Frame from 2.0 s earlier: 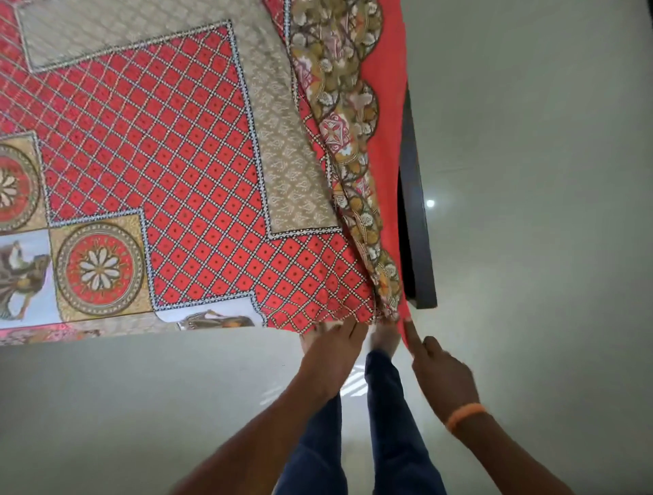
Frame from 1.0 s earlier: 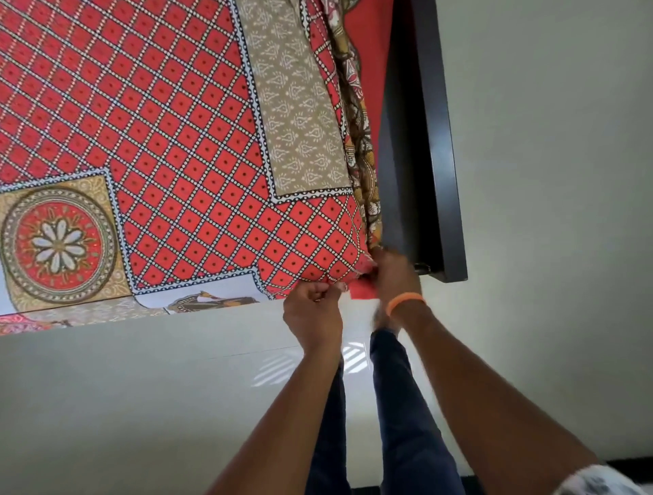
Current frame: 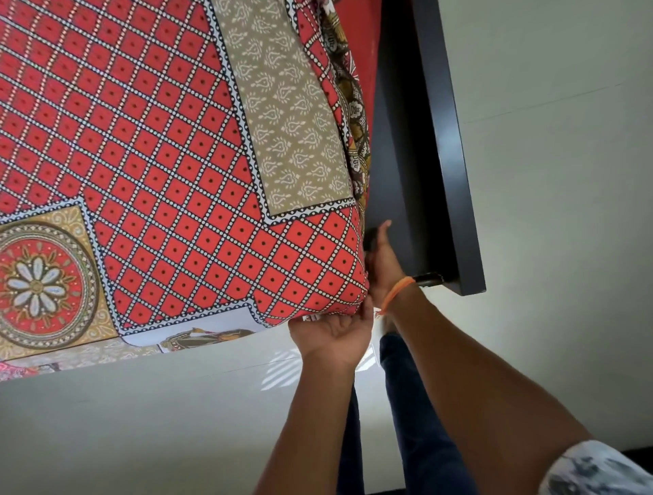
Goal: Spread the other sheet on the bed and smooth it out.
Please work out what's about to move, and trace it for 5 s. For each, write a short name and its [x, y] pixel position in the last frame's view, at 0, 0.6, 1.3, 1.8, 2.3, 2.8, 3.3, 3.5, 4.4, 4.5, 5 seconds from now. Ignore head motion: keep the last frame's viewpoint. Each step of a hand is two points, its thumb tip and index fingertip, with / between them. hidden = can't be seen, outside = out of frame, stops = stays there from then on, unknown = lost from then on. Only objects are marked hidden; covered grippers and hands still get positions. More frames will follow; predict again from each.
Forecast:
red patterned bedsheet: [179, 173] [171, 179] outside outside outside outside outside outside outside outside outside
left hand: [304, 289]/[339, 280] [305, 283]/[336, 273] [321, 221]/[324, 220] [349, 54]/outside outside outside outside outside outside outside outside
right hand: [382, 217]/[328, 236] [383, 203]/[330, 233] [382, 202]/[375, 233] outside outside outside outside outside outside outside outside

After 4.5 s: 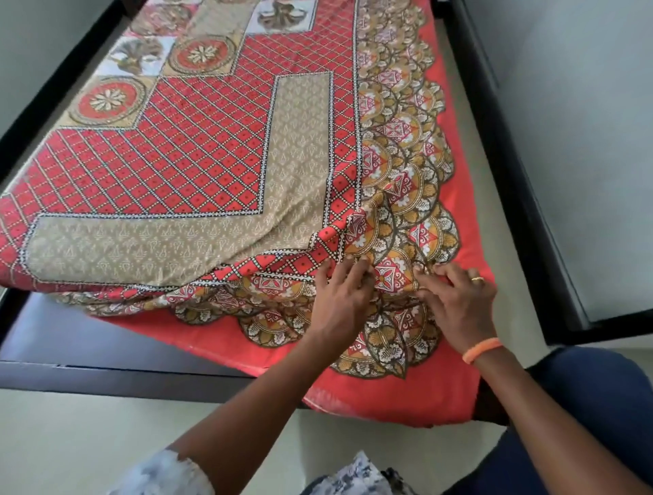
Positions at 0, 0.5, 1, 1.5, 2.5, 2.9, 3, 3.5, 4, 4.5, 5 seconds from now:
red patterned bedsheet: [267, 173] [268, 163] [275, 163] [275, 169] [280, 166] [281, 172] [280, 172] [281, 177] [280, 174] [273, 173] [279, 170]
left hand: [364, 295]/[367, 271] [409, 321]/[412, 301] [420, 349]/[424, 315] [449, 366]/[445, 367] [392, 339]/[373, 324] [364, 362]/[352, 336] [359, 365]/[353, 333] [356, 359]/[344, 339] [304, 350]/[290, 308] [320, 344]/[316, 337] [417, 344]/[420, 312]
right hand: [421, 293]/[421, 273] [480, 302]/[470, 290] [462, 312]/[471, 301] [477, 322]/[489, 331] [393, 328]/[389, 316] [375, 347]/[371, 347] [361, 353]/[357, 350] [359, 322]/[365, 316] [301, 345]/[305, 315] [327, 363]/[337, 357] [422, 324]/[421, 303]

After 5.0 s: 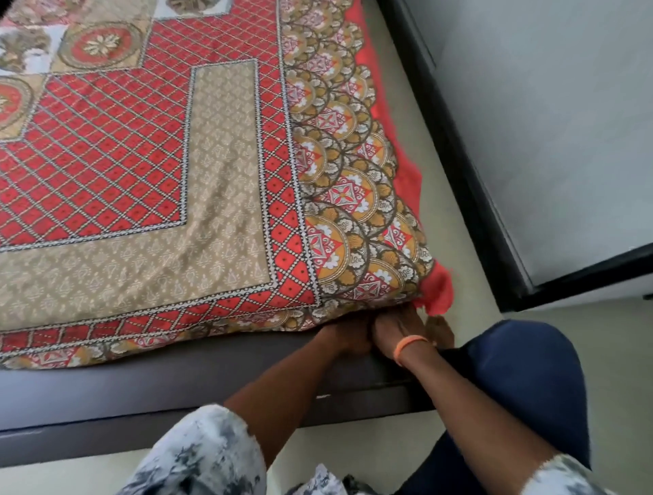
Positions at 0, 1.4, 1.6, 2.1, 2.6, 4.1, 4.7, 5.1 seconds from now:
red patterned bedsheet: [204, 173] [232, 157] [236, 151] [254, 137] [269, 129] [247, 120] [191, 148] [188, 151]
left hand: [374, 338]/[375, 305] [385, 338]/[381, 331] [410, 300]/[418, 266] [431, 288]/[417, 272] [430, 289]/[422, 275] [451, 287]/[450, 284] [238, 368]/[216, 328] [258, 363]/[223, 319]
right hand: [376, 318]/[375, 295] [394, 331]/[397, 333] [439, 281]/[463, 248] [424, 301]/[428, 297] [402, 311]/[396, 310] [355, 327]/[372, 307] [265, 347]/[258, 345] [260, 348]/[263, 324]

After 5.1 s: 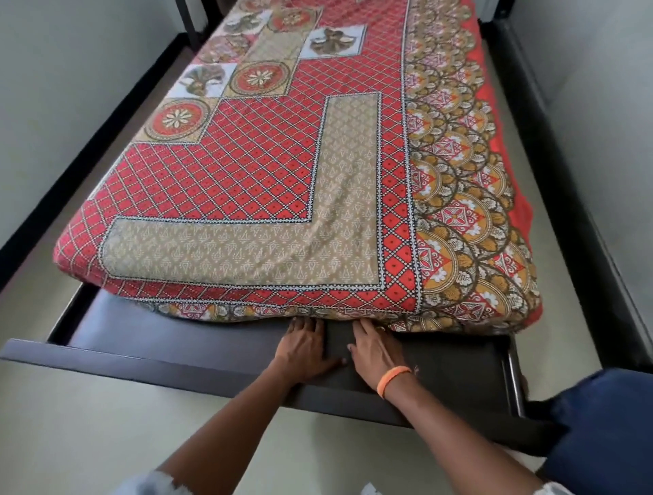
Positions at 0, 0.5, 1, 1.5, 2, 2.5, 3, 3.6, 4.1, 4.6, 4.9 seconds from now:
red patterned bedsheet: [321, 163] [316, 165] [319, 165] [319, 160] [305, 178] [305, 180] [303, 183] [285, 180] [309, 164] [309, 132] [343, 130]
left hand: [346, 357]/[318, 311] [329, 354]/[324, 314] [344, 359]/[335, 318] [237, 338]/[235, 315] [250, 332]/[235, 300] [235, 325]/[229, 300] [219, 331]/[209, 310] [191, 338]/[173, 290] [237, 316]/[232, 313] [422, 305]/[425, 279] [442, 317]/[456, 275]
right hand: [350, 344]/[353, 324] [395, 356]/[380, 343] [357, 342]/[352, 327] [261, 342]/[244, 311] [241, 343]/[246, 304] [236, 344]/[241, 310] [235, 345]/[232, 333] [173, 352]/[182, 297] [261, 348]/[274, 345] [421, 322]/[420, 317] [447, 367]/[447, 343]

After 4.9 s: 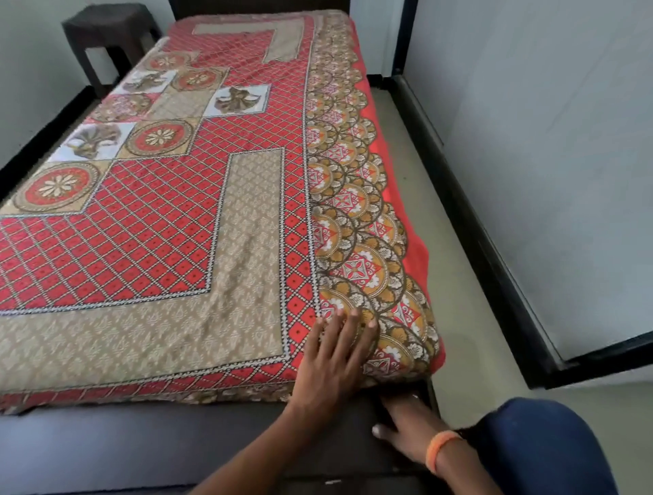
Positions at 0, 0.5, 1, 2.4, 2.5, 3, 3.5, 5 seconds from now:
red patterned bedsheet: [235, 194] [299, 184] [276, 152] [193, 237] [193, 237] [193, 237] [193, 237] [299, 44]
left hand: [355, 376]/[364, 329] [432, 293]/[413, 278] [435, 319]/[422, 299] outside outside outside outside [356, 33]/[359, 39]
right hand: [368, 430]/[370, 398] [429, 265]/[420, 299] [433, 315]/[436, 333] outside outside outside outside [348, 15]/[350, 27]

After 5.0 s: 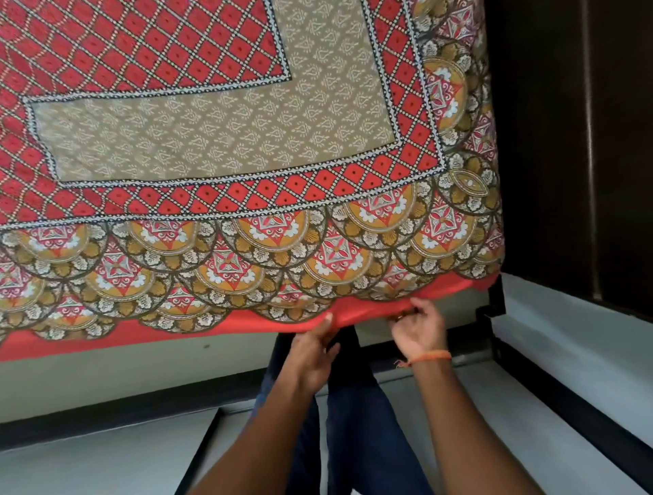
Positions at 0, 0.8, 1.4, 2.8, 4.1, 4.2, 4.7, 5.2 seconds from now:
red patterned bedsheet: [245, 163] [288, 170] [278, 160] [151, 157] [95, 196] [124, 177] [83, 212] [11, 232]
left hand: [333, 312]/[338, 315] [385, 305]/[383, 308] [388, 251]/[366, 208] [204, 252]/[183, 225] [168, 347]/[181, 346] [159, 359]/[166, 365] [57, 342]/[108, 327] outside/[22, 348]
right hand: [402, 291]/[404, 289] [422, 306]/[419, 304] [406, 224]/[425, 196] [199, 271]/[265, 224] [152, 359]/[139, 333] [185, 288]/[179, 272] [143, 369]/[127, 353] [31, 288]/[29, 239]

